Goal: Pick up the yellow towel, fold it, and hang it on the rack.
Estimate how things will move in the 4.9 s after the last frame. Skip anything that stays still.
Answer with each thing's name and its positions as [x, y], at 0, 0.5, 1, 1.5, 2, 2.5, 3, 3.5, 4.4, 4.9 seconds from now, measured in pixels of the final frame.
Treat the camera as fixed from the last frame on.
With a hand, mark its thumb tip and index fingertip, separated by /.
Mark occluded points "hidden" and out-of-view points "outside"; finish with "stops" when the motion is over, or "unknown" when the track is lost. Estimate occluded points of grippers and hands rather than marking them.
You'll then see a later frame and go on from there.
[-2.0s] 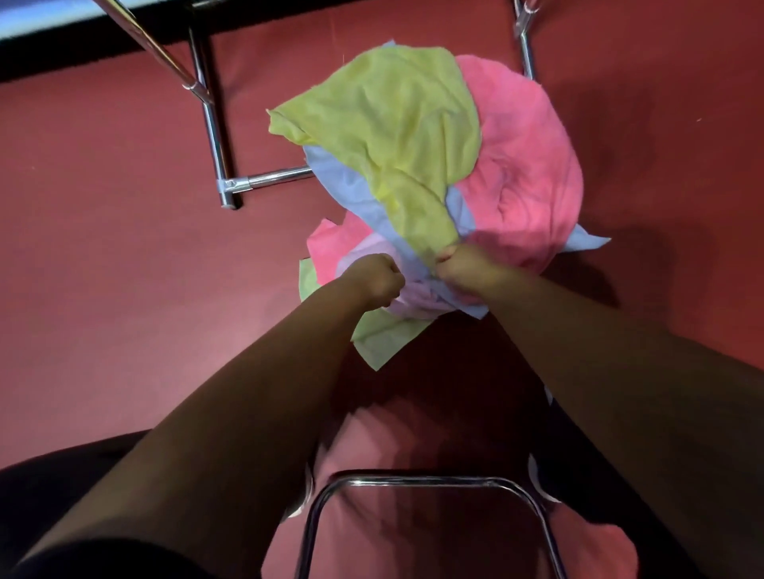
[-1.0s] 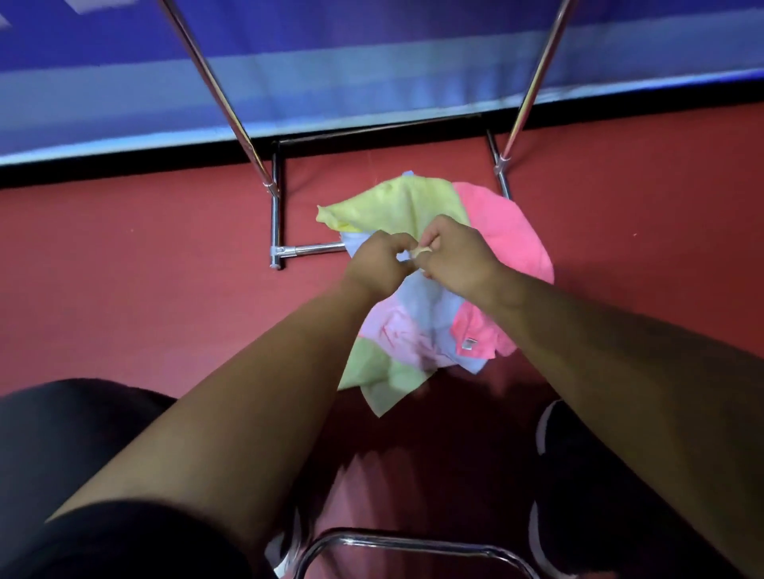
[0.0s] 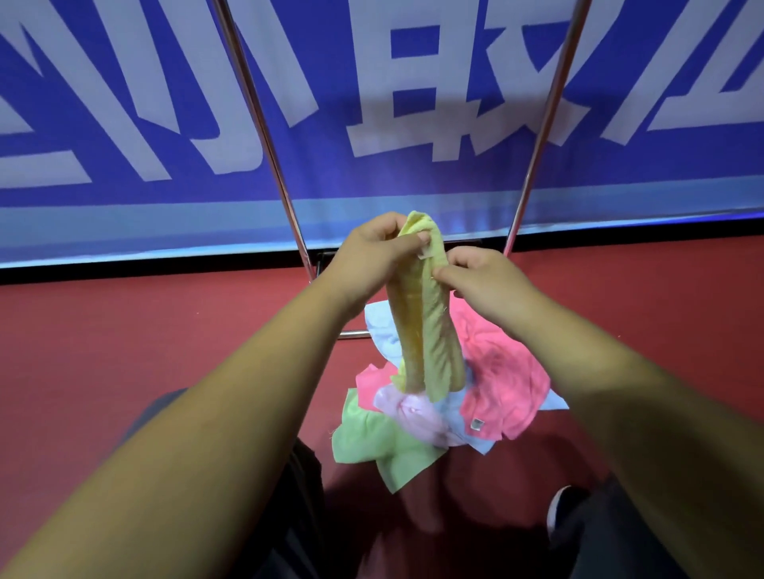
yellow towel: [425, 316] [413, 295] [385, 279] [394, 265] [403, 278] [421, 303] [433, 312] [443, 312] [444, 280] [455, 290]
left hand: [425, 239]/[417, 248] [388, 210]/[391, 220] [307, 182]/[318, 189] [298, 193]/[299, 213] [351, 200]/[352, 213] [419, 209]/[418, 236] [436, 219]/[453, 228] [435, 240]/[466, 220] [435, 246]/[449, 230] [419, 228]/[414, 230]
right hand: [437, 272]/[446, 283] [425, 271]/[440, 279] [469, 293]/[480, 306] [482, 220]/[482, 228] [469, 199]/[452, 213] [441, 210]/[441, 236] [448, 221]/[432, 232] [446, 234]/[442, 228] [471, 207]/[450, 201] [490, 177]/[474, 177]

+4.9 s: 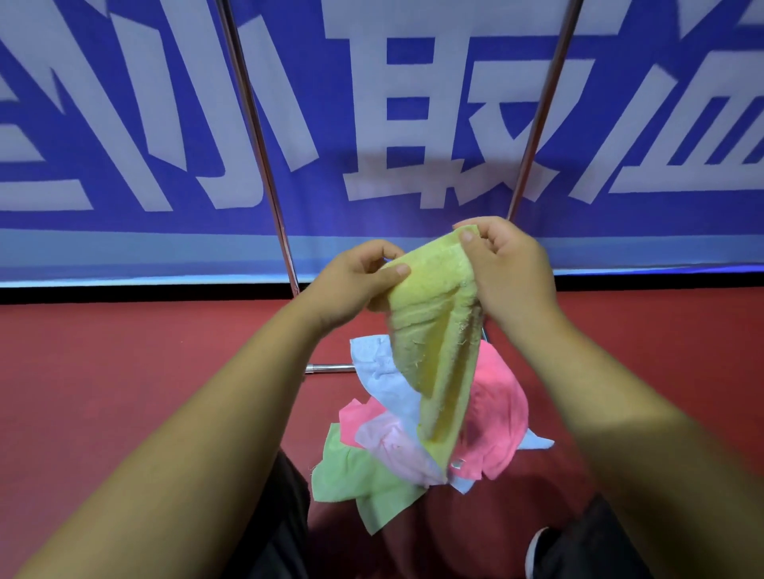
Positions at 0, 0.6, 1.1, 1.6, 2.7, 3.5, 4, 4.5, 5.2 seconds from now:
yellow towel: [437, 328] [461, 269] [432, 233] [433, 238] [413, 266] [422, 289] [418, 284] [430, 273] [423, 288]
left hand: [407, 273]/[403, 274] [371, 15]/[368, 13] outside [355, 141]/[362, 149] [376, 207]/[381, 211] [419, 235]/[432, 211] [426, 225]/[411, 220] [424, 229]/[428, 232] [386, 205]/[394, 209]
right hand: [468, 233]/[455, 232] outside outside [512, 128]/[491, 128] [461, 207]/[449, 201] [437, 223]/[430, 204] [431, 231]/[425, 212] [462, 217]/[450, 204] [439, 244]/[432, 269]

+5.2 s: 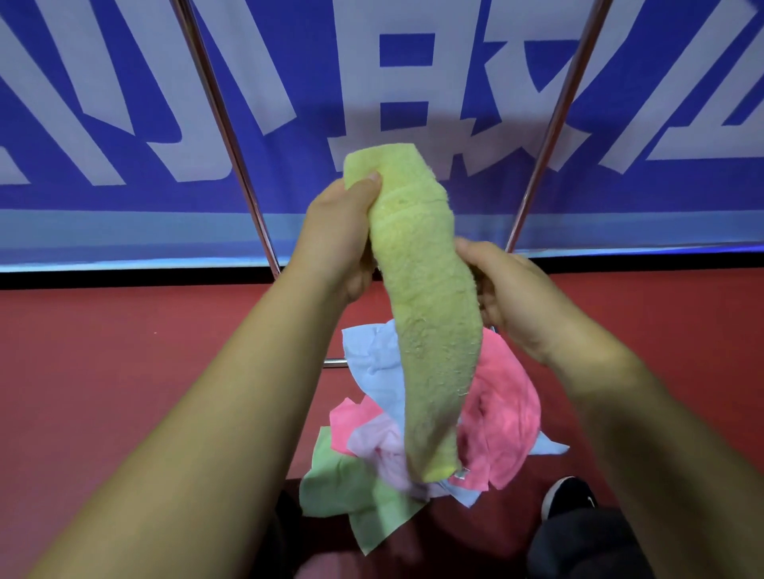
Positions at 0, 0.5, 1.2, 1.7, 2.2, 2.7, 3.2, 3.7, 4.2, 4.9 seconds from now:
yellow towel: [427, 298] [442, 354] [504, 328] [435, 333] [451, 291] [450, 309] [423, 303] [444, 328] [445, 313] [433, 308]
left hand: [376, 182]/[388, 187] [432, 266]/[438, 315] [487, 283]/[476, 277] [430, 235]/[422, 229] [432, 269]/[429, 227] [437, 271]/[437, 215] [407, 256]/[410, 208] [431, 273]/[417, 263] [433, 289]/[425, 275] [418, 256]/[421, 248]
right hand: [452, 240]/[441, 272] [461, 274]/[464, 297] [538, 231]/[536, 258] [478, 236]/[457, 236] [462, 245]/[464, 226] [483, 241]/[479, 218] [454, 256]/[437, 230] [467, 247]/[454, 232] [484, 257]/[474, 241] [463, 251]/[482, 201]

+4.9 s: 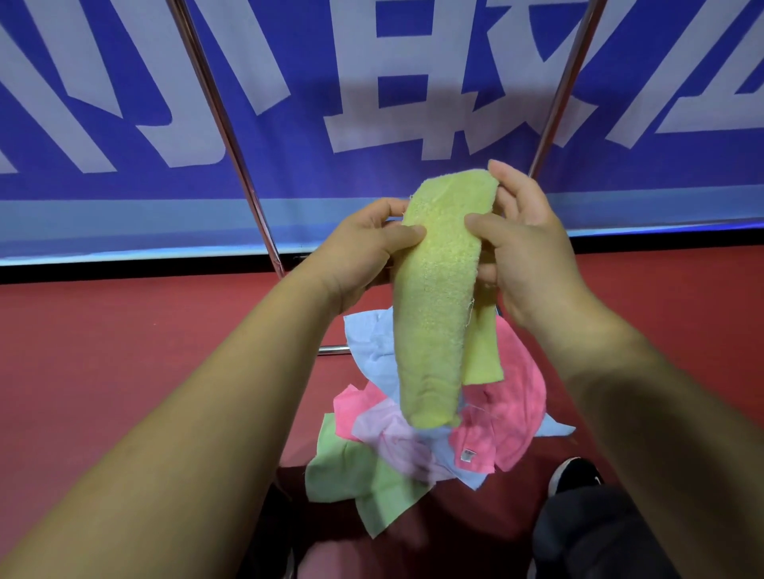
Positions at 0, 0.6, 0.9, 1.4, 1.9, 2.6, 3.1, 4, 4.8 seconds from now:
yellow towel: [438, 286] [451, 252] [445, 264] [423, 250] [446, 264] [453, 275] [446, 211] [458, 128] outside
left hand: [421, 232]/[425, 224] [420, 316]/[418, 320] [417, 395]/[430, 377] [422, 362]/[429, 374] [383, 376]/[395, 360] [382, 372]/[385, 367] [451, 259]/[431, 254] [362, 126]/[399, 59] outside
right hand: [469, 225]/[488, 172] [473, 224]/[516, 164] [469, 230]/[518, 171] [454, 230]/[501, 181] [479, 228]/[525, 173] [479, 230]/[531, 187] [462, 226]/[503, 176] [535, 159]/[541, 149] outside

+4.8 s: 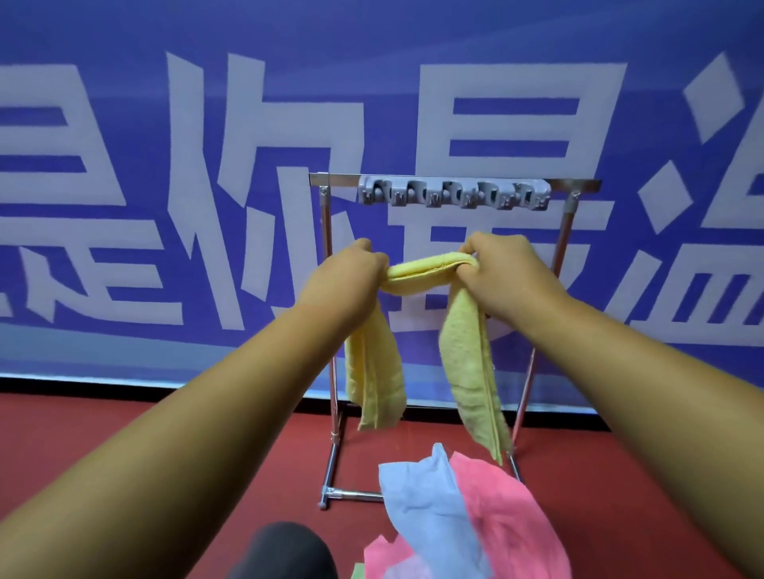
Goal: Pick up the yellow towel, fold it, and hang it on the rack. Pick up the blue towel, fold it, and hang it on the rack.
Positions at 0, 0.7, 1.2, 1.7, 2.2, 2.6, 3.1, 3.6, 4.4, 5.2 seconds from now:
yellow towel: [424, 275] [381, 262] [372, 226] [369, 173] [368, 209] [369, 260] [372, 258] [366, 271] stops
left hand: [373, 287]/[380, 274] [343, 254]/[353, 255] [345, 226]/[341, 226] [331, 175]/[333, 159] [347, 212]/[347, 214] [357, 236]/[357, 242] [367, 283]/[372, 284] [357, 250]/[349, 247] [409, 381]/[413, 393] [405, 542]/[404, 554]
right hand: [466, 260]/[459, 260] [396, 207]/[396, 217] [396, 203]/[397, 212] [398, 175]/[402, 168] [388, 219]/[390, 228] [373, 239]/[375, 245] [379, 277]/[376, 277] [389, 255]/[384, 259] [449, 383]/[448, 388] [452, 555]/[450, 558]

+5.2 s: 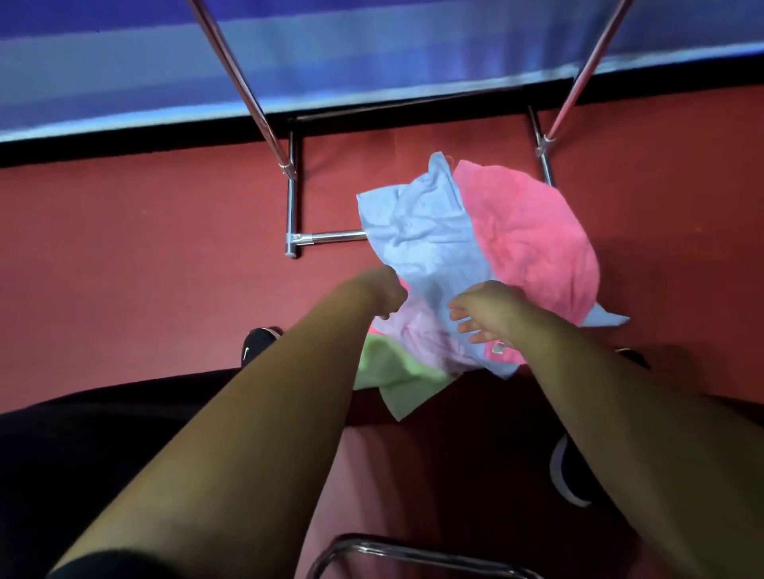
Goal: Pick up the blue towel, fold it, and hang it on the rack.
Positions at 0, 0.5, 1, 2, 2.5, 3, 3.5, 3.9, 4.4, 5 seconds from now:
light blue towel: [427, 245] [427, 245] [430, 244] [439, 230] [425, 231] [516, 325] [461, 263] [458, 227] [419, 196] [439, 210]
left hand: [391, 298]/[392, 309] [423, 326]/[425, 318] [447, 337]/[456, 302] [422, 245]/[412, 252] [311, 86]/[304, 166] [529, 207]/[526, 125] [521, 94]/[495, 106] [444, 15]/[444, 23] outside [300, 23]/[301, 51]
right hand: [456, 306]/[455, 312] [454, 326]/[455, 334] [475, 349]/[471, 350] [486, 279]/[495, 277] [568, 159]/[556, 174] [567, 144]/[555, 135] [576, 78]/[528, 97] [514, 203]/[517, 222] [558, 181]/[568, 200] [648, 10]/[640, 44]

